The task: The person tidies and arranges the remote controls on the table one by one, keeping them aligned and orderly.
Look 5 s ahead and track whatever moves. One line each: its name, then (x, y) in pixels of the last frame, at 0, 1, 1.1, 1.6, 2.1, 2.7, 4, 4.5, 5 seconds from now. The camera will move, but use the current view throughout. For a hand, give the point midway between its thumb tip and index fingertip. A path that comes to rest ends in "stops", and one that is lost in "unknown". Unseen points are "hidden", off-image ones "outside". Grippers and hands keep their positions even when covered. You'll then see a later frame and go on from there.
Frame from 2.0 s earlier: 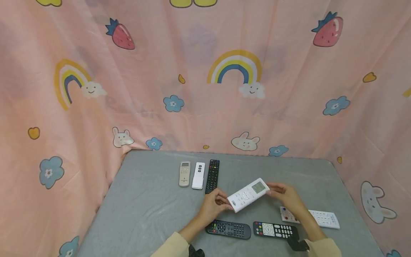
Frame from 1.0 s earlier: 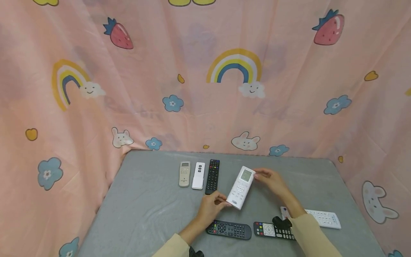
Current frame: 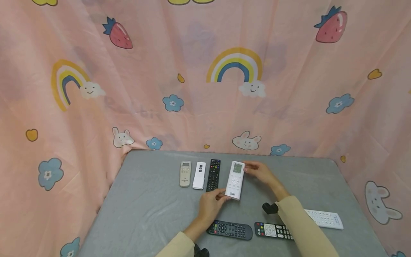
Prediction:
left hand: (234, 193) (233, 191) (233, 191) (234, 192) (232, 192) (231, 191) (227, 195) (219, 215) (217, 225)
right hand: (248, 165) (242, 162) (242, 163) (242, 163) (241, 164) (241, 165) (245, 165) (250, 191) (251, 225)

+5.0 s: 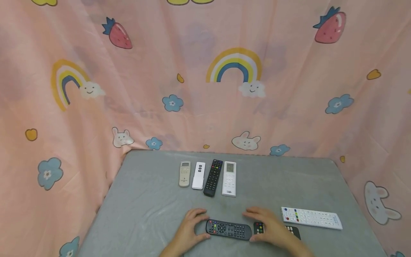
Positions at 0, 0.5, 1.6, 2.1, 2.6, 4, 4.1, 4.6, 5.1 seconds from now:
rounded black remote with dark buttons: (229, 230) (228, 229) (227, 222) (230, 211) (237, 202) (247, 186) (247, 184) (249, 179) (248, 179)
left hand: (216, 225) (216, 226) (213, 215) (218, 200) (227, 185) (241, 168) (242, 167) (244, 164) (246, 163)
right hand: (251, 225) (251, 230) (249, 226) (251, 221) (256, 216) (261, 201) (261, 200) (260, 195) (260, 193)

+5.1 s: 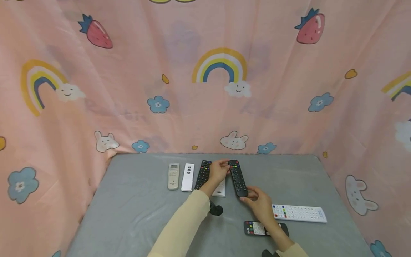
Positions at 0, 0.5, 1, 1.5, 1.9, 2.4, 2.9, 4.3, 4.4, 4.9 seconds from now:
black remote with white buttons: (261, 228) (261, 228) (261, 228) (261, 228) (261, 228) (261, 228) (261, 228) (261, 228) (268, 233) (269, 234)
left hand: (235, 163) (235, 163) (237, 166) (236, 166) (236, 165) (236, 165) (237, 163) (248, 225) (249, 225) (251, 227)
right hand: (249, 192) (247, 192) (246, 192) (246, 189) (246, 188) (246, 188) (250, 187) (289, 224) (289, 226) (288, 229)

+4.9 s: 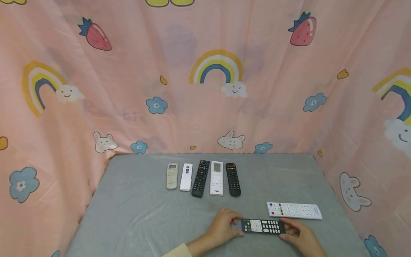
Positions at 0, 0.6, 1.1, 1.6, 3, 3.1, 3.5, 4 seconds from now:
black remote with white buttons: (263, 226) (262, 223) (258, 210) (254, 201) (249, 180) stops
left hand: (249, 225) (248, 218) (244, 200) (243, 185) (245, 163) stops
right hand: (284, 226) (284, 224) (278, 217) (271, 213) (260, 191) (259, 190) (258, 188) (257, 187)

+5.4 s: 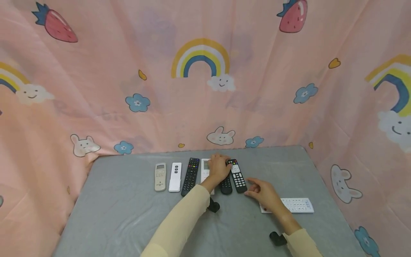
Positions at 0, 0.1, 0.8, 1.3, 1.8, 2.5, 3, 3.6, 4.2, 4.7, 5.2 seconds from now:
long white remote with colored buttons: (288, 206) (288, 206) (288, 206) (287, 206) (287, 205) (287, 205) (285, 201) (281, 193) (273, 191) (269, 189) (264, 189)
left hand: (238, 161) (240, 162) (261, 197) (266, 205) (266, 205) (266, 205) (265, 198) (260, 188) (252, 184) (249, 179) (246, 174)
right hand: (252, 185) (255, 185) (288, 189) (309, 195) (311, 197) (312, 198) (313, 194) (311, 189) (300, 196) (294, 199) (286, 202)

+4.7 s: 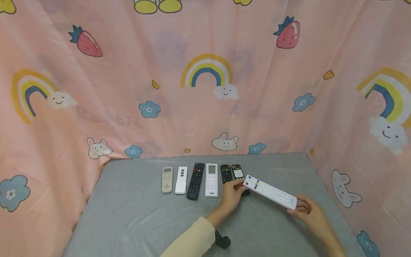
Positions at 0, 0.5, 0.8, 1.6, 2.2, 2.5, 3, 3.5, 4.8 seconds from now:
long white remote with colored buttons: (270, 192) (266, 192) (264, 192) (261, 187) (260, 183) (258, 181) (256, 181) stops
left hand: (251, 182) (248, 177) (249, 174) (250, 167) (251, 162) stops
right hand: (295, 202) (287, 204) (284, 206) (273, 200) (272, 196) stops

